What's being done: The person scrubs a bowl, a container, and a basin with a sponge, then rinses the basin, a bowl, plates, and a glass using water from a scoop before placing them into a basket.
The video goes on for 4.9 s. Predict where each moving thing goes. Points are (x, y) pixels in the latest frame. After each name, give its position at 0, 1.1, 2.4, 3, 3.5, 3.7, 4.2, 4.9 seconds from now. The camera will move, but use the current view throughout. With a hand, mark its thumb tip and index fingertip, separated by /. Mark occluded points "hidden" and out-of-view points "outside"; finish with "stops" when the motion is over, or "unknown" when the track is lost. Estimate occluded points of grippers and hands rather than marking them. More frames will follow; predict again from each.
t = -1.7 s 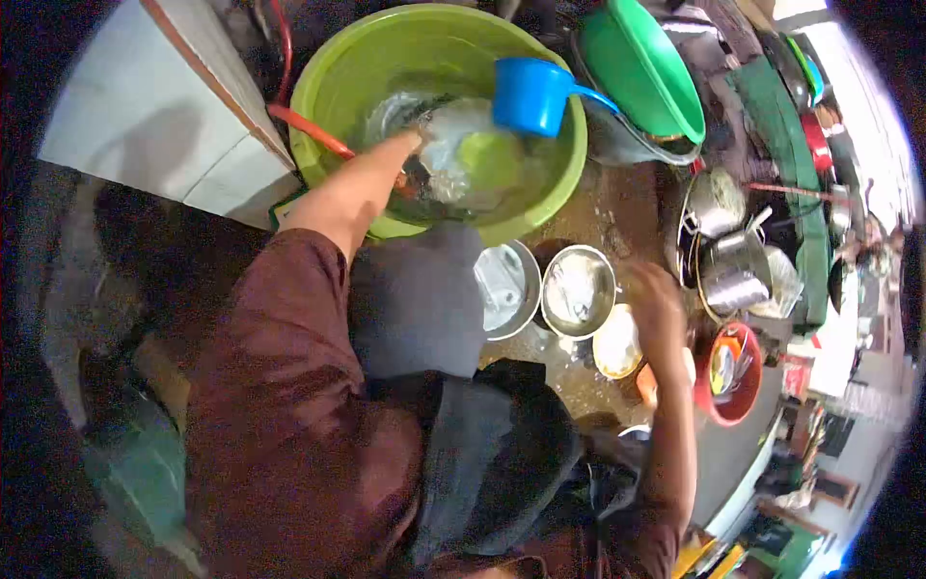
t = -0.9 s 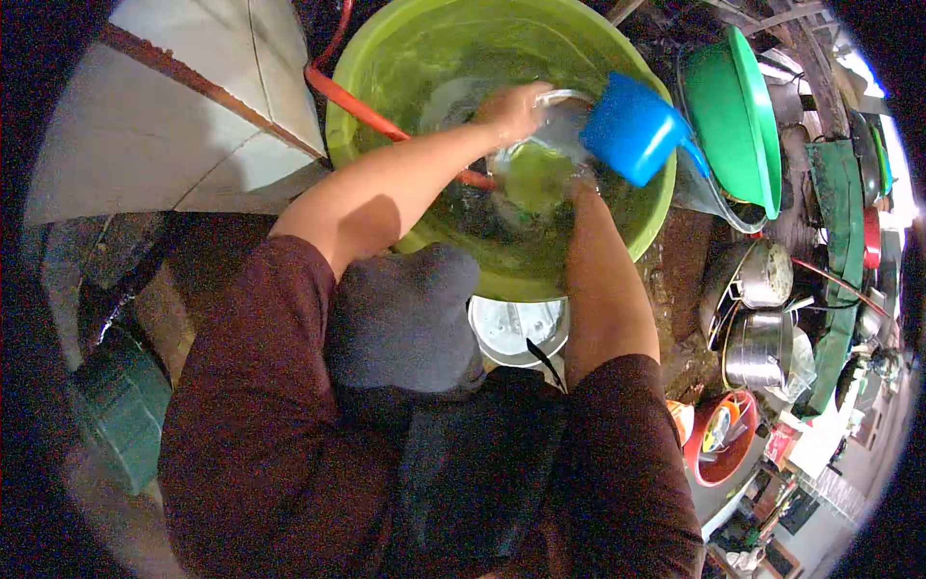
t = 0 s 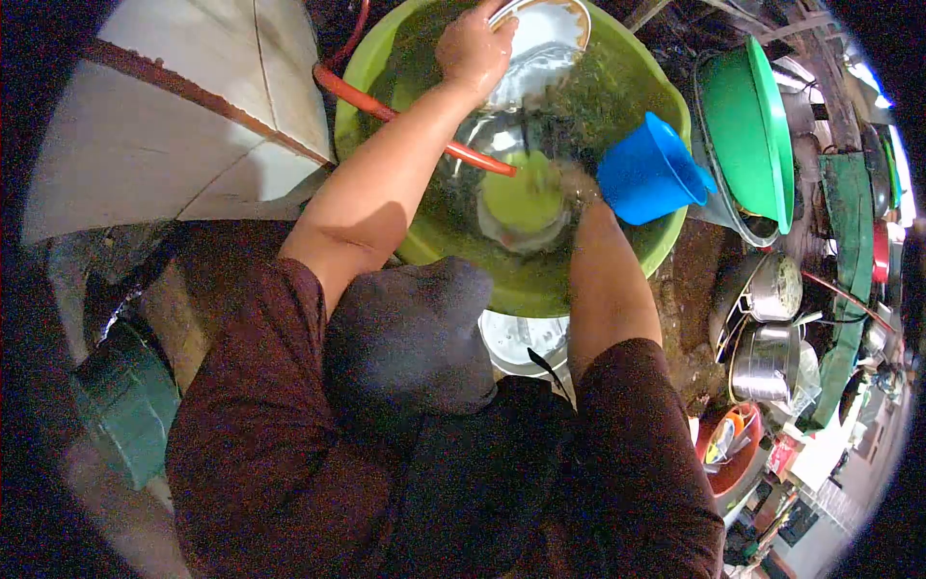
small lime green plate: (522, 195) (507, 199) (488, 164) (492, 175) (486, 203) (483, 202) (526, 158) (768, 403)
left hand: (518, 18)/(500, 0) (514, 11)/outside (492, 24)/(480, 13) (487, 8)/(474, 2) (494, 2)/outside (495, 1)/outside outside (491, 17)/(484, 7)
right hand: (541, 187)/(548, 171) (522, 205)/(534, 189) (506, 171)/(510, 157) (510, 173)/(509, 165) (504, 200)/(507, 199) (500, 207)/(504, 208) (547, 160)/(555, 146) (780, 429)/(794, 423)

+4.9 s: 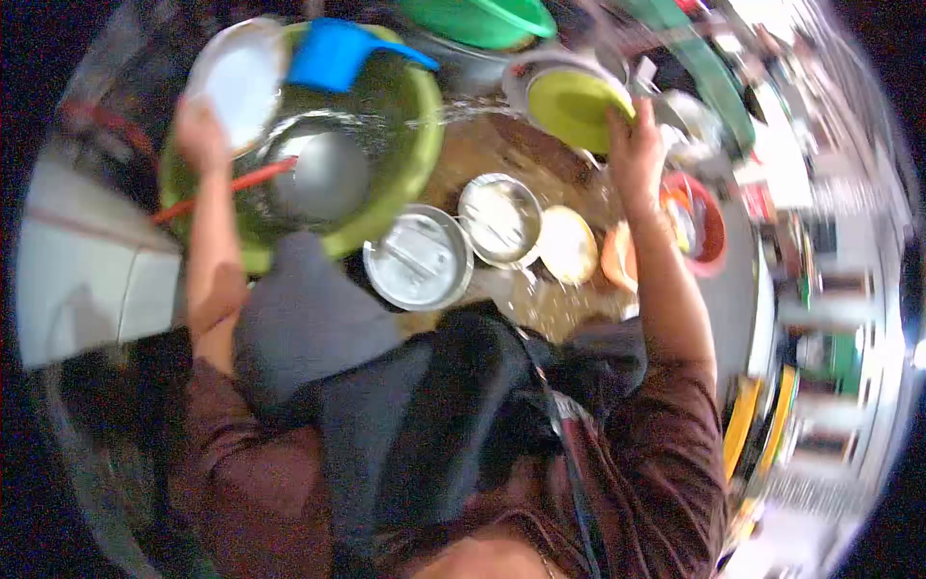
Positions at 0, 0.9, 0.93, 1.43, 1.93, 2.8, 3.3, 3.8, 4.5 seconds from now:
white bowl with gold rim: (239, 84) (472, 0) (493, 6) (691, 167) (729, 347) (669, 528) (624, 506) (620, 498) hidden
small lime green plate: (576, 109) (614, 558) (612, 558) (608, 554) (603, 550) (603, 550) hidden hidden hidden
left hand: (206, 98)/(201, 96) outside outside (712, 141)/(708, 110) (752, 331)/(759, 314) (695, 473)/(706, 485) (633, 94)/(643, 75) (286, 113)/(282, 94) (222, 137)/(218, 125)
right hand: (615, 114)/(625, 100) (603, 558)/(598, 562) (601, 557)/(594, 561) (572, 541)/(564, 546) (586, 530)/(594, 541) (663, 552)/(663, 546) (608, 512)/(613, 510) (610, 501)/(614, 501) (625, 484)/(628, 485)

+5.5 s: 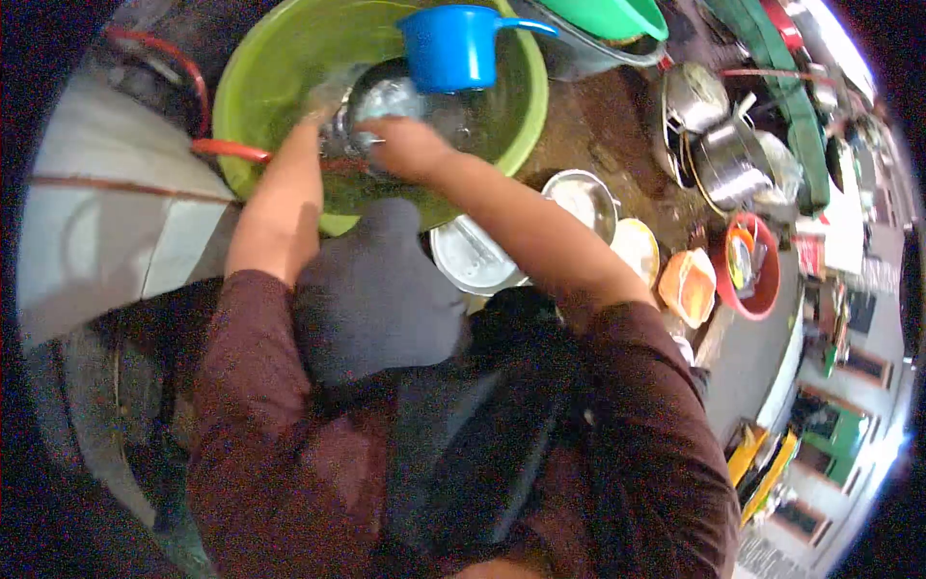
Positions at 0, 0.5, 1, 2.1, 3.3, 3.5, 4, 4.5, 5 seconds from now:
stainless steel bowl: (394, 109) (396, 100) (408, 94) (520, 46) (714, 245) (711, 242) (769, 344) (644, 555) (598, 523)
small translucent white bowl: hidden hidden hidden (423, 132) (378, 127) (377, 124) (419, 110) (408, 82) (387, 12)
left hand: (346, 89)/(340, 88) (363, 79)/(360, 73) (365, 80)/(362, 76) (400, 131)/(389, 130) (351, 100)/(345, 90) (368, 111)/(365, 98) (390, 106)/(388, 102) (400, 116)/(401, 108) (376, 57)/(376, 48)
right hand: (372, 152)/(362, 131) (356, 149)/(372, 127) (355, 129)/(380, 110) (600, 86)/(588, 55) (754, 260)/(750, 253) (757, 260)/(753, 252) (796, 395)/(797, 389) (637, 570)/(634, 569) (589, 527)/(587, 529)

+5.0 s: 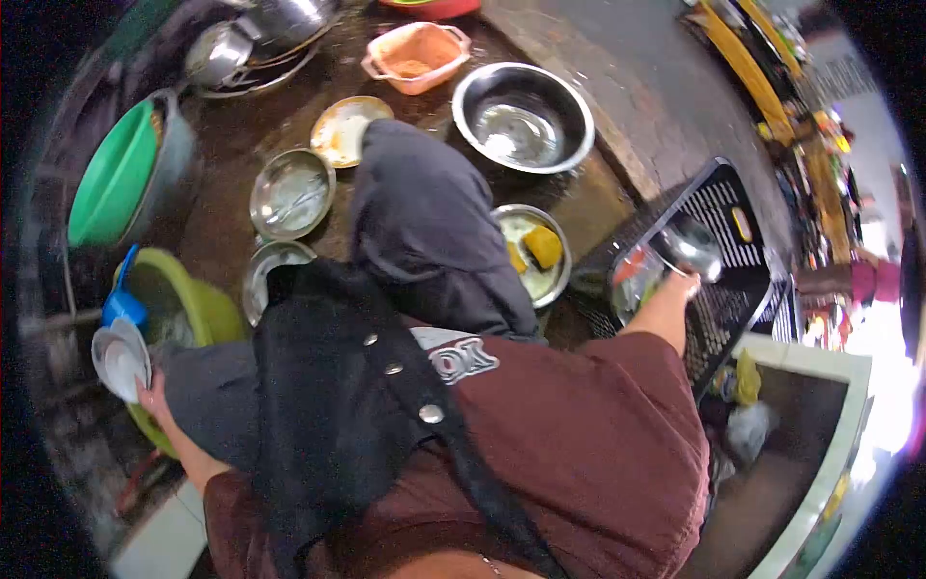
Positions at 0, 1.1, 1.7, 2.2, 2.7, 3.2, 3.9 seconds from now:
small translucent white bowl: (122, 359) (130, 341) (140, 325) (137, 187) outside (754, 189) (702, 315)
white bowls with blue flowers: (197, 350) (197, 350) (197, 350) (197, 350) (193, 343) (172, 331) hidden
left hand: (142, 368)/(142, 362) (136, 359)/(130, 354) (126, 382)/(126, 367) (187, 370)/(189, 377) (193, 364)/(190, 370) (181, 344)/(181, 339) (179, 323)/(169, 320)
right hand: (681, 264)/(684, 267) (148, 331)/(143, 289) (149, 327)/(147, 320) (145, 189)/(152, 179) outside (727, 206)/(742, 203) (720, 319)/(726, 317)

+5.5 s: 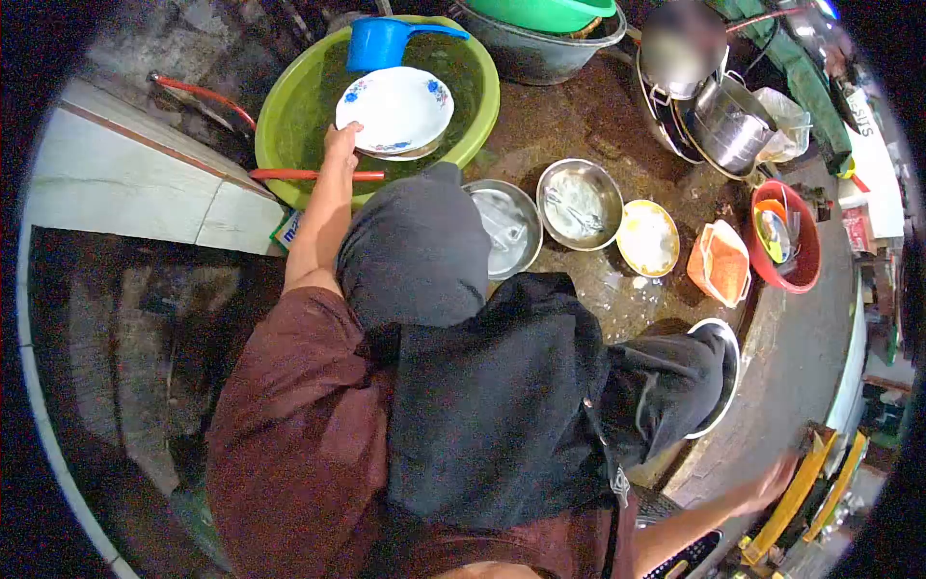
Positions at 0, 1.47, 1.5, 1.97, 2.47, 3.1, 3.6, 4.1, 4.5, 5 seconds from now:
white bowls with blue flowers: (394, 110) (397, 87) (393, 86) (351, 88) (361, 86) (345, 85) (364, 69) (383, 57) (458, 4) (657, 66)
white bowl with gold rim: (408, 151) (448, 91) (446, 90) (371, 51) (330, 56) (285, 21) (789, 247) outside (653, 555) (649, 539)
left hand: (360, 125)/(352, 118) (387, 103)/(398, 102) (385, 101)/(399, 98) (365, 91)/(378, 84) (363, 90)/(376, 83) (349, 89)/(366, 83) (358, 120)/(358, 96) (355, 72)/(350, 65) (399, 3)/(400, 10) (600, 28)/(592, 18)
right hand: (784, 463)/(792, 458) (425, 75)/(451, 52) (420, 73)/(446, 47) (353, 80)/(366, 27) (362, 42)/(339, 26) outside (838, 301)/(885, 289) outside (658, 553)/(671, 546) (653, 527)/(660, 521)

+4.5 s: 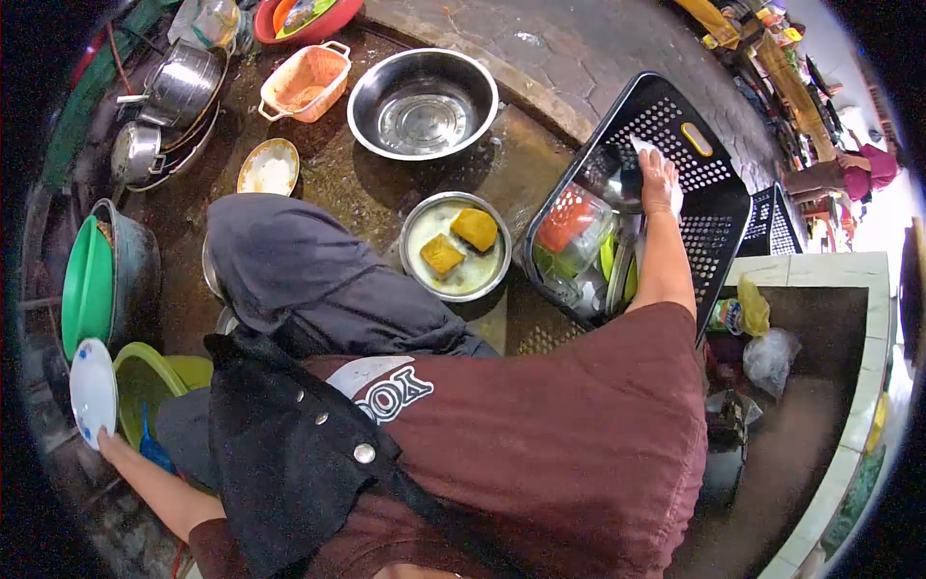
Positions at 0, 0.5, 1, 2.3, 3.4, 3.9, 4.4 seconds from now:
white bowls with blue flowers: (93, 392) (89, 257) (187, 114) (561, 149) (676, 183) (628, 180) (615, 191)
white bowl with gold rim: (660, 174) (640, 173) (637, 174) (636, 177) (636, 177) hidden hidden
left hand: (101, 422)/(107, 416) (83, 298)/(82, 295) (148, 150)/(146, 137) (519, 138)/(515, 123) (80, 392)/(86, 374) (140, 420)/(144, 415) (132, 488)/(132, 489)
right hand: (652, 169)/(644, 150) (616, 170)/(610, 159) (606, 177)/(605, 170) (576, 205)/(575, 184) (674, 194)/(682, 192) (643, 178)/(654, 171) (613, 147)/(629, 135)

